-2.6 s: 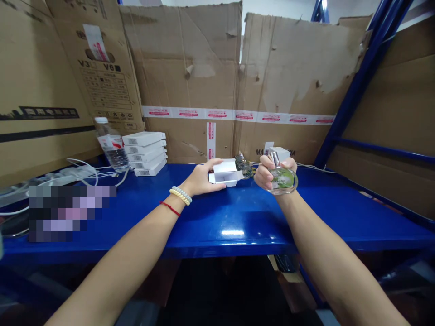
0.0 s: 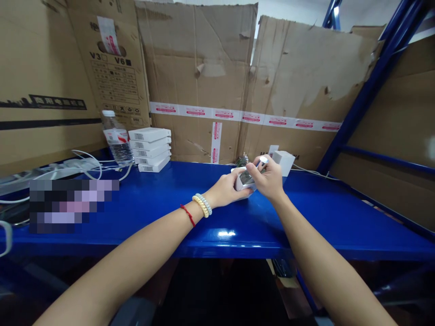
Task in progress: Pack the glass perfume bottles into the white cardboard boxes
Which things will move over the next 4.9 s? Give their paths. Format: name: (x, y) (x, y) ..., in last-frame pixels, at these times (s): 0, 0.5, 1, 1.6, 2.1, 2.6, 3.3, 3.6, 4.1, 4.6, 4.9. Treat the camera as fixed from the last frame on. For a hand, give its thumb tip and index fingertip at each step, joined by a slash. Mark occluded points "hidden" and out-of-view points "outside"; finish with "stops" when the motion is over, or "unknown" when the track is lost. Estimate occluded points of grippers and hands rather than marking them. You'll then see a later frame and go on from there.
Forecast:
round glass perfume bottle with silver cap: (249, 176) (245, 173) (243, 174) (239, 171) hidden hidden hidden hidden hidden hidden hidden
left hand: (252, 192)/(250, 172) (248, 188)/(245, 170) (248, 187)/(244, 170) (243, 183)/(239, 171) (242, 183)/(239, 171) (243, 188)/(240, 171) (231, 168)/(233, 163) (231, 171)/(232, 169) (235, 177)/(229, 159) (245, 192)/(245, 157) (231, 173)/(221, 145)
right hand: (248, 162)/(259, 171) (242, 166)/(250, 173) (245, 166)/(245, 164) (246, 169)/(245, 165) (239, 182)/(236, 177) (244, 182)/(241, 175) (247, 171)/(247, 173) (256, 168)/(253, 167) (244, 185)/(252, 165) (261, 180)/(244, 171) (253, 185)/(241, 171)

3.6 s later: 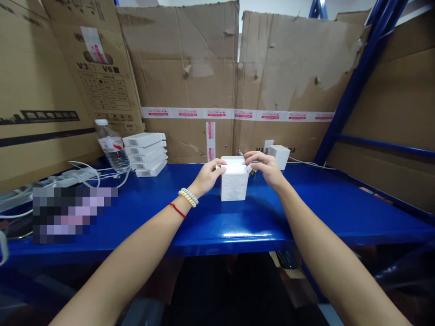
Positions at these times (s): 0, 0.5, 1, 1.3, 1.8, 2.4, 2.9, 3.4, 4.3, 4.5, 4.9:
left hand: (225, 169)/(226, 168) (229, 175)/(223, 158) (240, 189)/(237, 155) (226, 171)/(214, 145) (227, 178)/(224, 165) (228, 179)/(221, 163) (228, 179)/(229, 166) (228, 179)/(226, 160) (228, 176)/(221, 170) (228, 180)/(228, 169) (229, 184)/(229, 169)
right hand: (249, 165)/(247, 164) (239, 182)/(246, 162) (255, 176)/(238, 168) (247, 181)/(235, 169) (250, 173)/(248, 167) (251, 163)/(247, 169) (244, 167)/(244, 169) (246, 167)/(243, 169) (241, 182)/(236, 176) (243, 184)/(232, 174) (246, 168)/(247, 167)

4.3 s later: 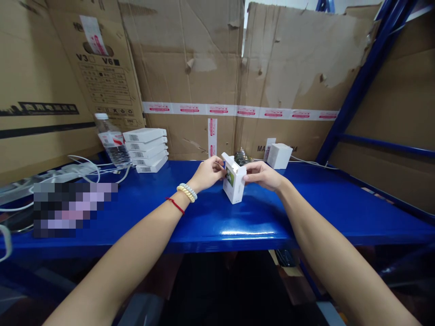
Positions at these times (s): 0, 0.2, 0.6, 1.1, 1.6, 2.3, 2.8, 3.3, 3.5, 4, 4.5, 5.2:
left hand: (229, 173)/(223, 167) (229, 177)/(229, 166) (231, 181)/(231, 166) (226, 178)/(224, 154) (228, 176)/(227, 169) (220, 162)/(218, 152) (226, 166)/(224, 164) (224, 165)/(226, 165) (227, 166)/(227, 165) (228, 180)/(224, 170) (227, 194)/(233, 181) (237, 195)/(233, 160)
right hand: (244, 180)/(238, 174) (245, 181)/(235, 171) (249, 166)/(250, 164) (245, 165)/(248, 164) (241, 165)/(247, 163) (242, 167)/(241, 165) (243, 169)/(241, 166) (241, 167)/(240, 166) (241, 168)/(240, 167) (239, 182)/(241, 171) (243, 172)/(242, 168) (257, 178)/(241, 167)

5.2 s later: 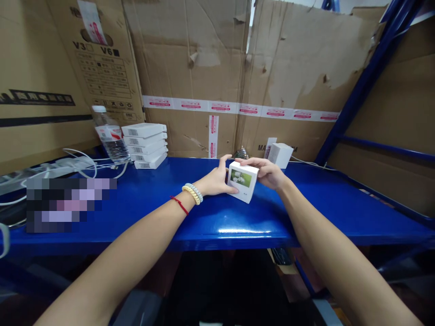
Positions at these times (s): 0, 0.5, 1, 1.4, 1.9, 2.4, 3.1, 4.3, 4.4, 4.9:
white perfume box with green picture: (242, 182) (241, 181) (230, 178) (258, 181) (303, 165) (292, 158) stops
white perfume box with dark picture: (144, 129) (144, 129) (144, 129) (144, 129) (144, 129) (144, 129) (144, 129) (148, 127) (149, 128) (206, 137)
left hand: (239, 193)/(234, 158) (236, 189)/(234, 161) (224, 182)/(225, 164) (222, 185)/(220, 173) (222, 186)/(221, 178) (225, 186)/(224, 181) (222, 185)/(221, 179) (155, 132)/(128, 124) (155, 129)/(128, 121) (195, 143)/(183, 131)
right hand: (259, 176)/(244, 165) (257, 178)/(242, 165) (234, 181)/(229, 163) (264, 181)/(258, 168) (300, 163)/(307, 154) (292, 164)/(294, 148) (263, 155)/(268, 144) (253, 167)/(255, 159) (253, 167)/(255, 158) (255, 152)/(255, 152)

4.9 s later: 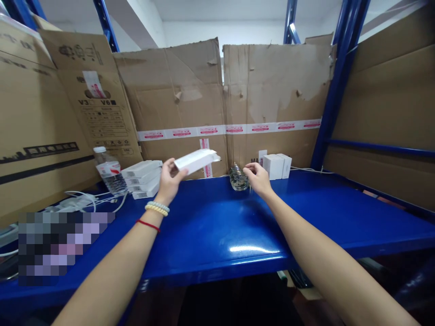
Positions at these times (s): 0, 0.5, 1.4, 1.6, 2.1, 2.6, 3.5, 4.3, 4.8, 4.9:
white perfume box with dark picture: (195, 162) (217, 183) (216, 187) (216, 188) (215, 189) (212, 190) (194, 174) (195, 175) (196, 182) (196, 183)
small gold spray pump with tube: (250, 183) (250, 183) (250, 183) (250, 183) (250, 183) (250, 183) (250, 183) (251, 184) (251, 185) (247, 193)
left hand: (185, 168)/(174, 159) (207, 201)/(203, 175) (213, 206)/(206, 173) (214, 206)/(204, 169) (209, 205)/(205, 171) (209, 203)/(207, 178) (197, 189)/(186, 169) (201, 191)/(188, 170) (203, 193)/(191, 174) (203, 195)/(190, 176)
right hand: (244, 168)/(245, 168) (233, 181)/(234, 171) (227, 195)/(223, 177) (227, 198)/(220, 180) (227, 200)/(219, 183) (230, 194)/(222, 181) (258, 179)/(257, 177) (256, 187)/(250, 180) (251, 194)/(250, 188) (247, 199)/(247, 193)

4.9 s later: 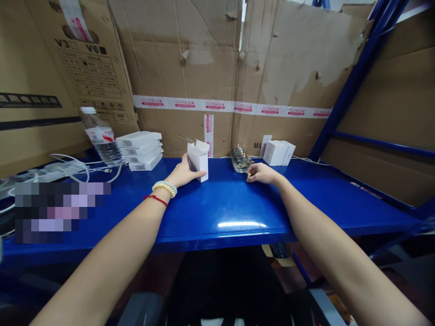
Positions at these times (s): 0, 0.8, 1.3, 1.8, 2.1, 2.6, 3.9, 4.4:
white perfume box with dark picture: (198, 160) (198, 160) (187, 160) (187, 160) (186, 161) (198, 160) (189, 174) (183, 171)
round glass perfume bottle without cap: (241, 165) (241, 165) (241, 165) (239, 166) (236, 167) (236, 167) (226, 174) (225, 175)
small gold spray pump with tube: (249, 175) (259, 174) hidden hidden hidden hidden hidden hidden
left hand: (205, 173)/(192, 153) (203, 176)/(191, 155) (189, 172)/(187, 158) (186, 174)/(187, 159) (194, 172)/(186, 153) (200, 173)/(194, 146) (202, 167)/(198, 159) (222, 179)/(220, 167)
right hand: (247, 181)/(248, 175) (257, 177)/(259, 174) (249, 167)/(247, 159) (246, 167)/(245, 163) (243, 168)/(242, 163) (243, 168)/(242, 164) (235, 174)/(231, 169) (244, 182)/(239, 178)

